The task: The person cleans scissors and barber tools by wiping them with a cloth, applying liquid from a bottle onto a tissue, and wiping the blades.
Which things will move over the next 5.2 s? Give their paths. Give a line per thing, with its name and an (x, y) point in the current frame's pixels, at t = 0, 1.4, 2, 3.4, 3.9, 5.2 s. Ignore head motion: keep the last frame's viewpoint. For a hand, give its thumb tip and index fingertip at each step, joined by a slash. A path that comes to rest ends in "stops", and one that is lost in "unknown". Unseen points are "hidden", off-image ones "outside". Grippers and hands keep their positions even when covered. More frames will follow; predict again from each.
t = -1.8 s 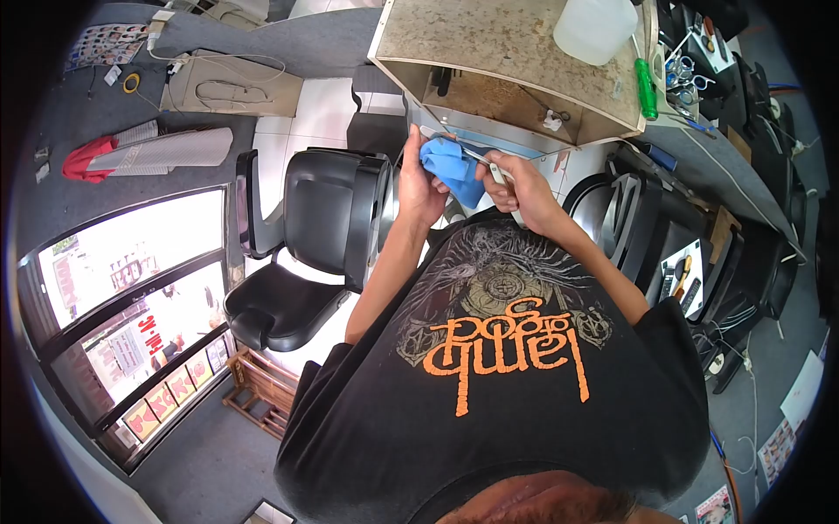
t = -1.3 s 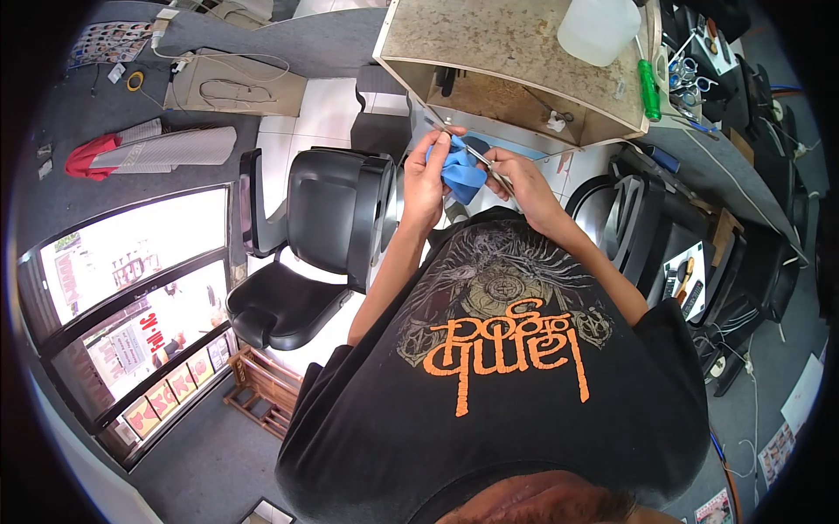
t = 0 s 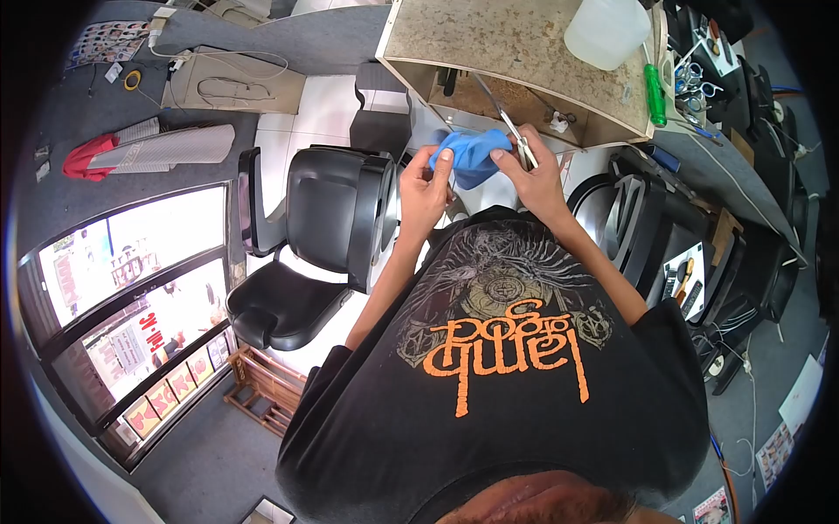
blue cloth: (472, 155) (433, 151) (424, 150) (419, 159) (372, 167) (403, 149)
white-handled straight razor: (507, 122) (534, 137) (578, 135) (587, 195) (538, 177) (558, 166)
left hand: (449, 154)/(452, 161) (365, 182)/(362, 165) (297, 181)/(284, 167) (296, 182)/(309, 166) (286, 173)/(285, 157) (336, 169)/(312, 157)
right hand: (494, 153)/(502, 146) (511, 140)/(517, 112) (553, 142)/(568, 116) (562, 168)/(569, 157) (531, 170)/(523, 165) (534, 160)/(539, 151)

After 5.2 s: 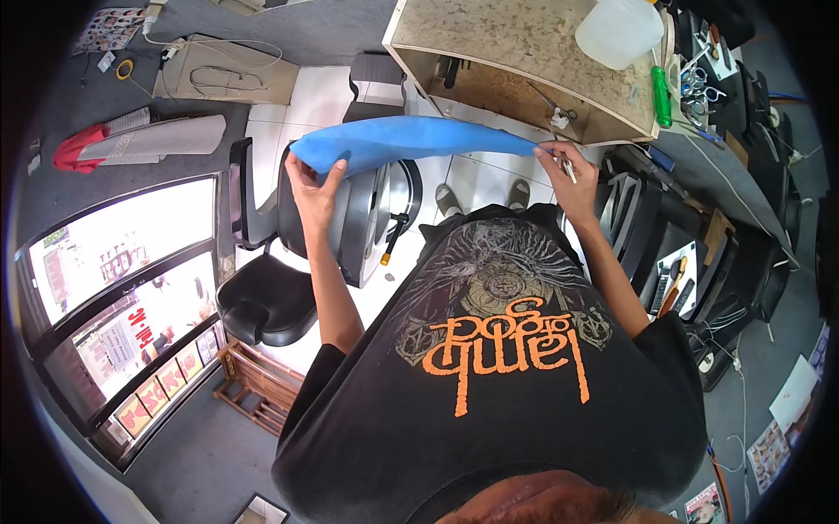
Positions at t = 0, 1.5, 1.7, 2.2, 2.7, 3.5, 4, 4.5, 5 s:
blue cloth: (406, 139) (480, 124) (477, 138) (478, 166) (472, 175) (450, 187) (455, 195) (513, 189) (542, 194)
white-handled straight razor: (562, 161) (535, 152) (538, 152) (524, 177) (556, 158) (479, 178) (469, 168) (514, 154) (460, 154)
left hand: (335, 158)/(310, 145) (488, 192)/(497, 161) (487, 201)/(503, 178) (423, 148)/(431, 138) (437, 157)/(448, 159) (442, 174)/(445, 167) (443, 149)/(451, 148) (515, 132)/(521, 152) (417, 124)/(438, 129)
right hand: (539, 155)/(544, 146) (493, 161)/(510, 154) (500, 159)/(519, 157) (501, 192)/(513, 184) (532, 168)/(542, 165) (452, 173)/(458, 167) (482, 197)/(457, 184) (520, 196)/(506, 174) (549, 197)/(549, 172)

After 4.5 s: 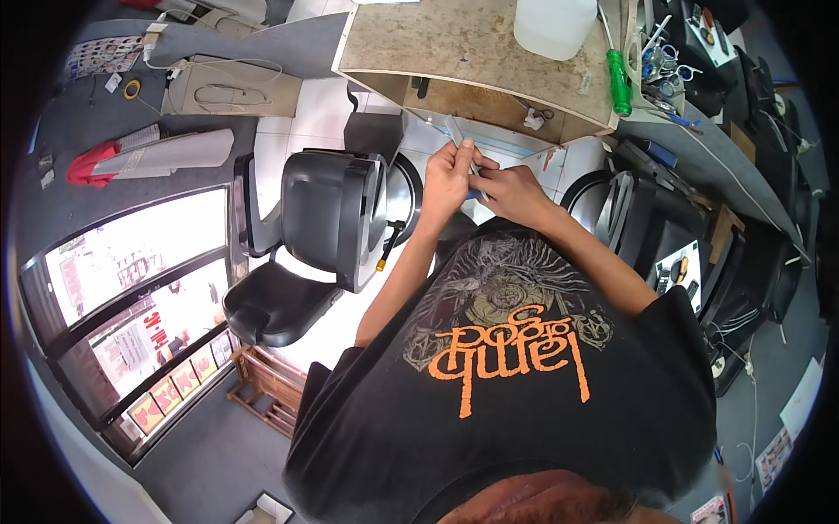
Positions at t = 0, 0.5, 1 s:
blue cloth: (473, 195) (511, 199) (495, 194)
white-handled straight razor: (469, 161) (410, 166) (468, 160)
left hand: (466, 139)/(476, 159) (366, 142)/(387, 145) (441, 125)/(453, 125)
right hand: (482, 202)/(464, 181) (518, 201)/(517, 176) (506, 157)/(493, 156)

